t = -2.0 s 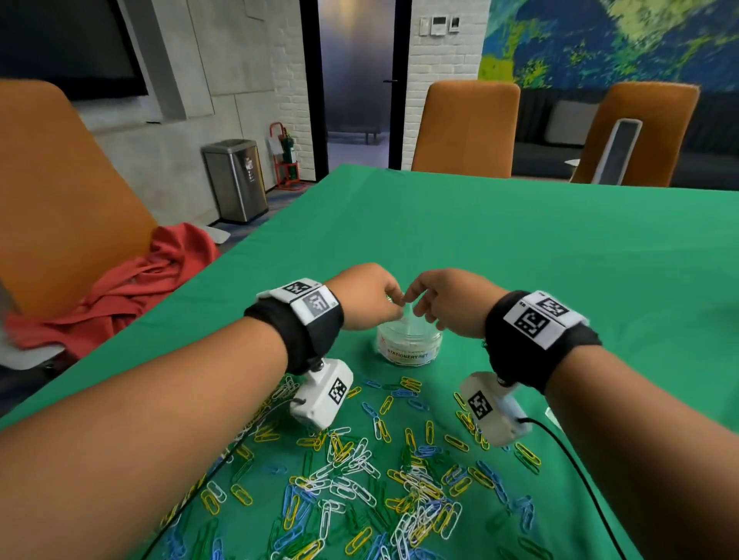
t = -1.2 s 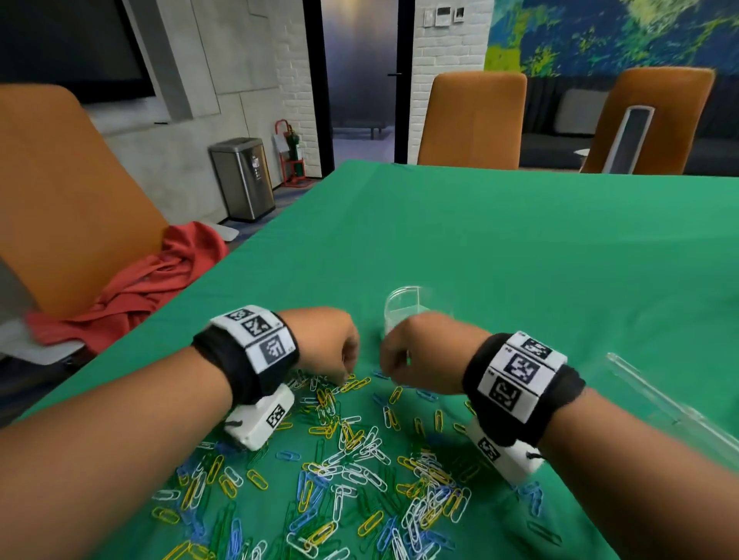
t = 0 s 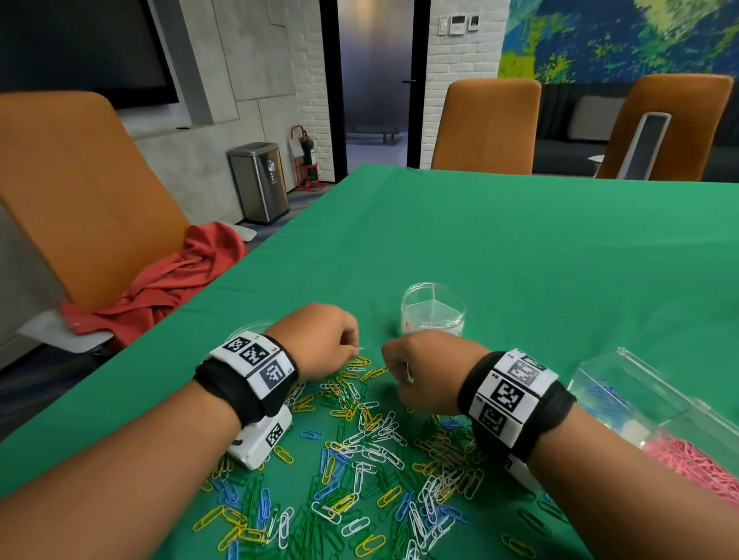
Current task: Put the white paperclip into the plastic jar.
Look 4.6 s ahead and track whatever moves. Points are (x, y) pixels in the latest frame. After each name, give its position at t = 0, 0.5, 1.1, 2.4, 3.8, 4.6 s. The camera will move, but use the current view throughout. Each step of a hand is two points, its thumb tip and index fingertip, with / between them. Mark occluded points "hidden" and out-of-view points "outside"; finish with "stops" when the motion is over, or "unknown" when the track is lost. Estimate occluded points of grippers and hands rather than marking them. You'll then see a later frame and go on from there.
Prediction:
white paperclip: (409, 373) (378, 359) (371, 359) (417, 297) hidden hidden
left hand: (357, 348)/(351, 353) (337, 335)/(347, 342) (327, 387)/(324, 380) (307, 387)/(306, 380) (350, 425)/(346, 422) (401, 296)/(391, 300)
right hand: (407, 385)/(404, 377) (365, 363)/(364, 367) (372, 367)/(363, 374) (420, 308)/(420, 290) (472, 407)/(479, 411) (451, 295)/(423, 302)

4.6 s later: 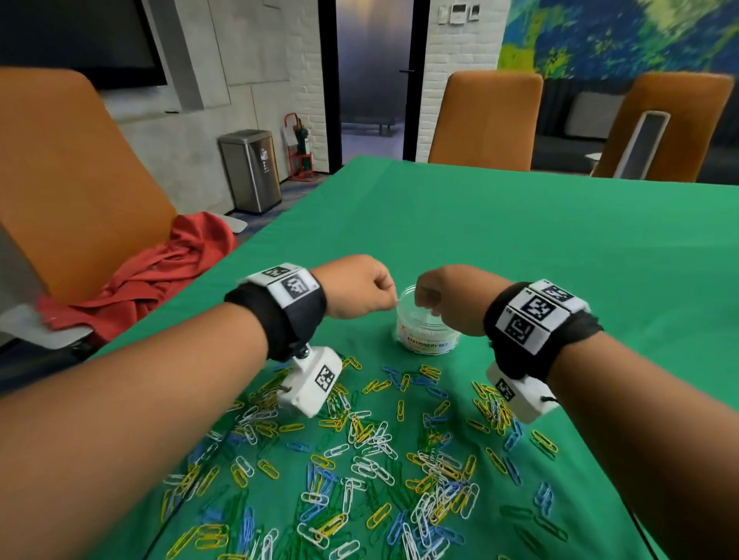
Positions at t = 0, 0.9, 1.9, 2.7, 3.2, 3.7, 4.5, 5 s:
left hand: (397, 300)/(386, 304) (419, 319)/(434, 302) (339, 397)/(351, 403) (364, 414)/(373, 410) (353, 383)/(350, 387) (394, 308)/(387, 310) (377, 364)/(391, 364) (306, 412)/(339, 409)
right hand: (450, 299)/(420, 306) (493, 336)/(470, 329) (460, 433)/(452, 419) (377, 443)/(385, 419) (406, 397)/(413, 398) (434, 301)/(434, 304) (400, 416)/(389, 412) (371, 420)/(349, 418)

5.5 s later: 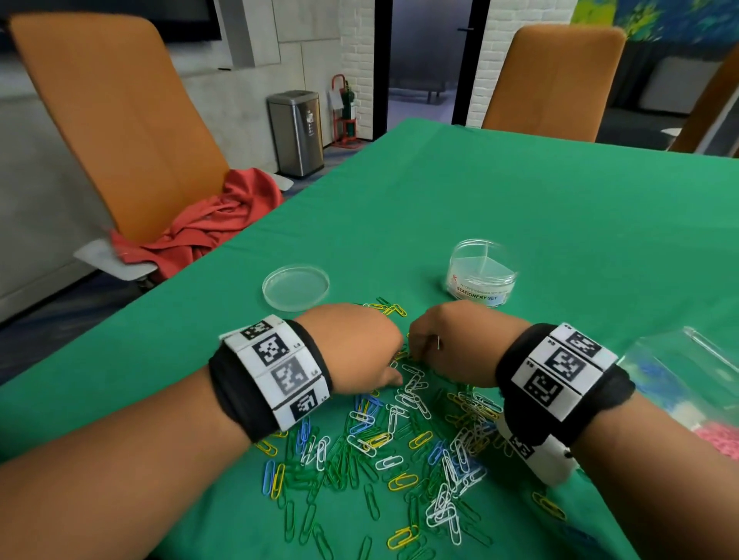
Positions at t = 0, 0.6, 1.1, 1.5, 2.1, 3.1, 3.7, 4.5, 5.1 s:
small bunch of white paperclips: (439, 343) (431, 361) (428, 321) (440, 324) (438, 319) (467, 295) (518, 279) hidden hidden
white paperclip: hidden (359, 360) (356, 361) (359, 365) hidden (435, 294) hidden hidden hidden
left hand: (404, 376)/(374, 361) (359, 347)/(360, 345) (341, 348)/(352, 351) (363, 361)/(363, 357) (395, 365)/(401, 365) (427, 304)/(425, 301) (488, 246)/(498, 242) (475, 259)/(478, 260) (350, 315)/(353, 315)
right hand: (433, 354)/(411, 361) (418, 379)/(417, 378) (430, 326)/(436, 328) (440, 329)/(440, 330) (438, 319)/(436, 323) (472, 305)/(468, 305) (529, 283)/(521, 290) (500, 258)/(491, 265) (381, 329)/(376, 328)

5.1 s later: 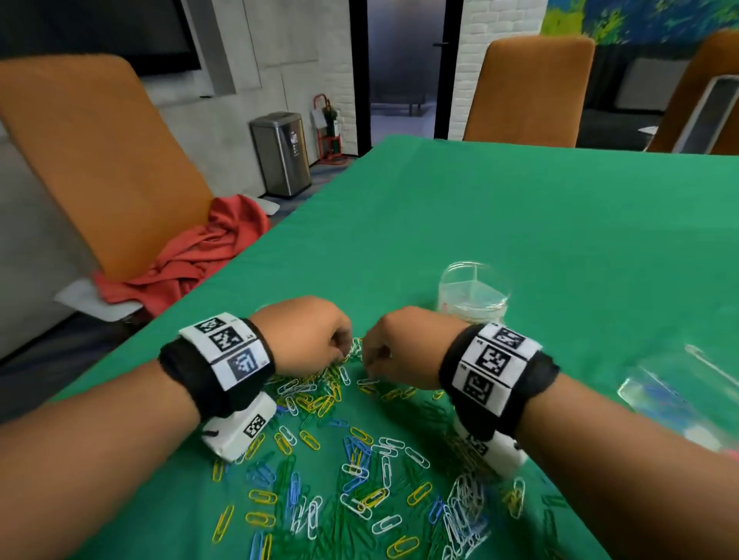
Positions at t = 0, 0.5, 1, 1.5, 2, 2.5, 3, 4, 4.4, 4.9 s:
left hand: (339, 354)/(342, 352) (346, 352)/(334, 348) (319, 331)/(327, 331) (333, 349)/(337, 350) (327, 324)/(316, 335) (336, 326)/(335, 338) (340, 328)/(335, 339) (471, 282)/(487, 275) (354, 325)/(343, 321) (338, 352)/(328, 348)
right hand: (372, 369)/(367, 367) (377, 339)/(370, 333) (351, 339)/(347, 333) (366, 340)/(368, 333) (386, 330)/(382, 329) (394, 352)/(387, 339) (479, 284)/(482, 282) (464, 302)/(482, 262) (466, 296)/(489, 258) (466, 304)/(482, 253)

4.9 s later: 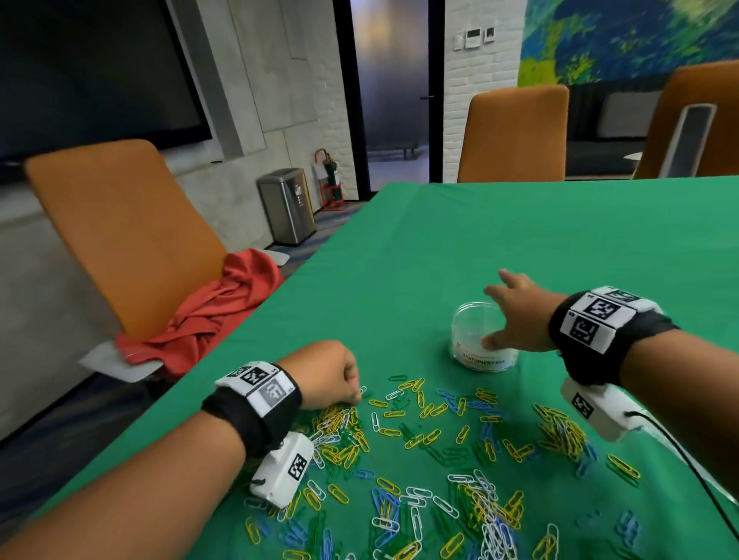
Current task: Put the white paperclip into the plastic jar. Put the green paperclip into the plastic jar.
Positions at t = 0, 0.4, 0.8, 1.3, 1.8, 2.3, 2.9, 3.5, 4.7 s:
white paperclip: (361, 390) (328, 357) hidden hidden hidden hidden hidden hidden hidden
left hand: (359, 400)/(349, 396) (327, 360)/(330, 353) (348, 382)/(351, 379) (347, 391)/(345, 375) (348, 392)/(336, 383) (342, 400)/(340, 393) (477, 319)/(481, 318) (393, 391)/(398, 388) (281, 414)/(287, 406)
right hand: (477, 344)/(487, 292) (391, 376)/(390, 378) (390, 366)/(381, 366) (366, 431)/(369, 407) (460, 315)/(474, 310) (486, 316)/(457, 314) (490, 348)/(478, 305) (492, 348)/(481, 300) (346, 417)/(321, 403)

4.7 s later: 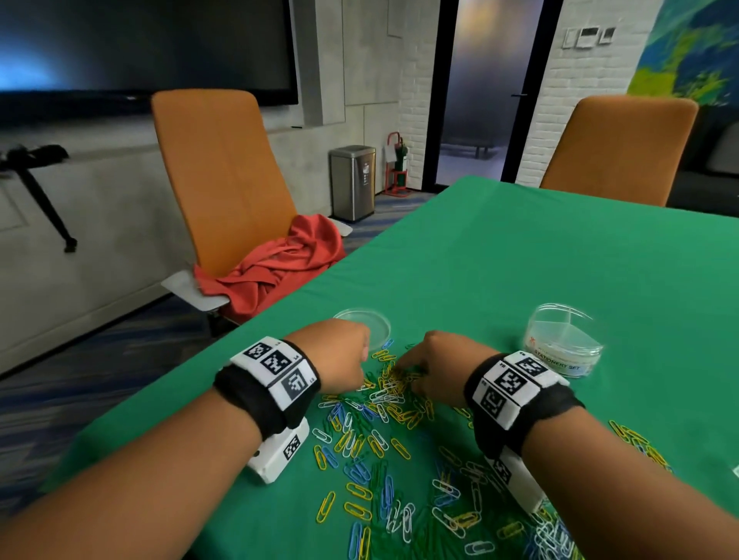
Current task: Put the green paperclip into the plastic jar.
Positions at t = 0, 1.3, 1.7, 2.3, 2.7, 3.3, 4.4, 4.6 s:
small bunch of white paperclips: hidden (344, 330) (345, 339) hidden hidden (359, 344) hidden hidden
left hand: (353, 365)/(357, 359) (358, 315)/(347, 334) (368, 327)/(371, 327) (365, 379)/(362, 375) (378, 388)/(380, 386) (369, 351)/(373, 335) (558, 311)/(589, 326) (528, 333)/(549, 331)
right hand: (414, 383)/(390, 365) (395, 385)/(398, 376) (408, 377)/(405, 372) (407, 383)/(401, 370) (434, 354)/(438, 354) (469, 347)/(463, 353) (615, 346)/(600, 325) (626, 352)/(613, 348)

